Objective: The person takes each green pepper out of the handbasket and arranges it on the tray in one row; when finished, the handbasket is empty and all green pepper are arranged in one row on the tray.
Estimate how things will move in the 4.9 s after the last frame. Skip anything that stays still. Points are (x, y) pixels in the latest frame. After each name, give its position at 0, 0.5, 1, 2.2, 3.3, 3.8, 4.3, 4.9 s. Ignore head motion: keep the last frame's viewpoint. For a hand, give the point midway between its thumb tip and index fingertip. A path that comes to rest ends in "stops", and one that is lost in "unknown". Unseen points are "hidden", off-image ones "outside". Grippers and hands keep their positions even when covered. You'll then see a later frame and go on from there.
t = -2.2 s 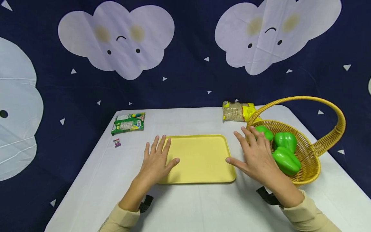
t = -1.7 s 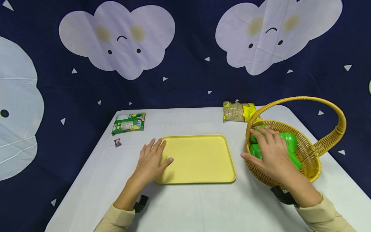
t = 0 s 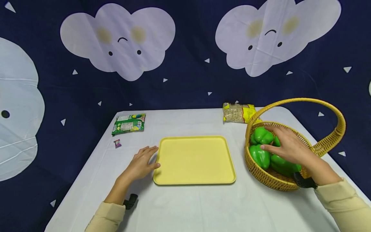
right hand: (264, 137) (263, 140) (262, 145) (257, 151) stops

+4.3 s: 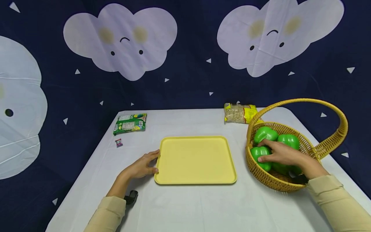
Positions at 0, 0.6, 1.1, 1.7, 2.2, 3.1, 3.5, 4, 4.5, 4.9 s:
green bell pepper: (261, 158) (262, 159) (263, 159) (263, 156) (265, 153) (254, 152) (242, 152) (229, 152) (217, 152) (210, 153)
right hand: (259, 154) (259, 152) (257, 151) (258, 149) (260, 147) (250, 148) (239, 149) (226, 151) (212, 151) (205, 152)

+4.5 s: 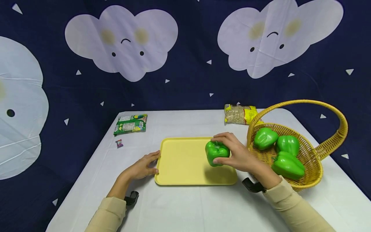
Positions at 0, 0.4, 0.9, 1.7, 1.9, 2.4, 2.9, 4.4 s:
green bell pepper: (217, 153) (210, 154) (202, 154) (190, 151) (187, 151) (180, 152) (175, 153) (166, 152)
right hand: (213, 152) (206, 153) (198, 153) (186, 150) (183, 150) (176, 151) (171, 152) (161, 151)

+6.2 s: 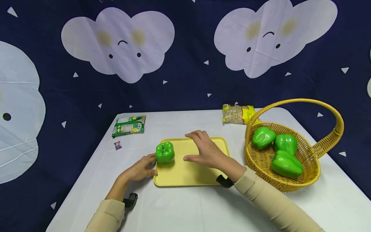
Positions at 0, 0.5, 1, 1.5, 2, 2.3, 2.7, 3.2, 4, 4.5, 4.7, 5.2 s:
right hand: (185, 147) (202, 145) (219, 142) (240, 138) (256, 136) (260, 131) (261, 127) (259, 126) (260, 128) (260, 131) stops

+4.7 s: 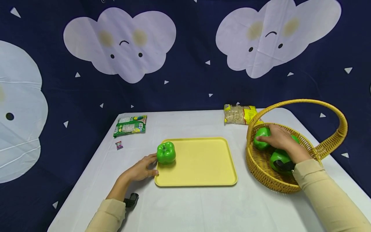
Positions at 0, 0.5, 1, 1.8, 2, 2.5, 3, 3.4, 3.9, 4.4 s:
green bell pepper: (264, 138) (263, 140) (261, 144) stops
right hand: (261, 133) (260, 134) (257, 138) stops

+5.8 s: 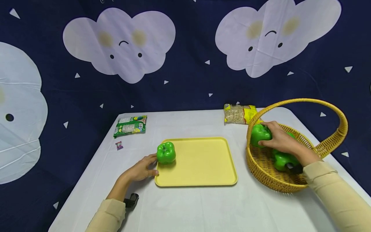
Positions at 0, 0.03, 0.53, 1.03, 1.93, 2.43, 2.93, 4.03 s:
green bell pepper: (261, 135) (261, 135) (263, 135) (265, 138) (252, 146) (236, 149) (222, 149) (197, 150)
right hand: (260, 133) (261, 133) (263, 132) (262, 136) (249, 145) (234, 149) (220, 149) (195, 149)

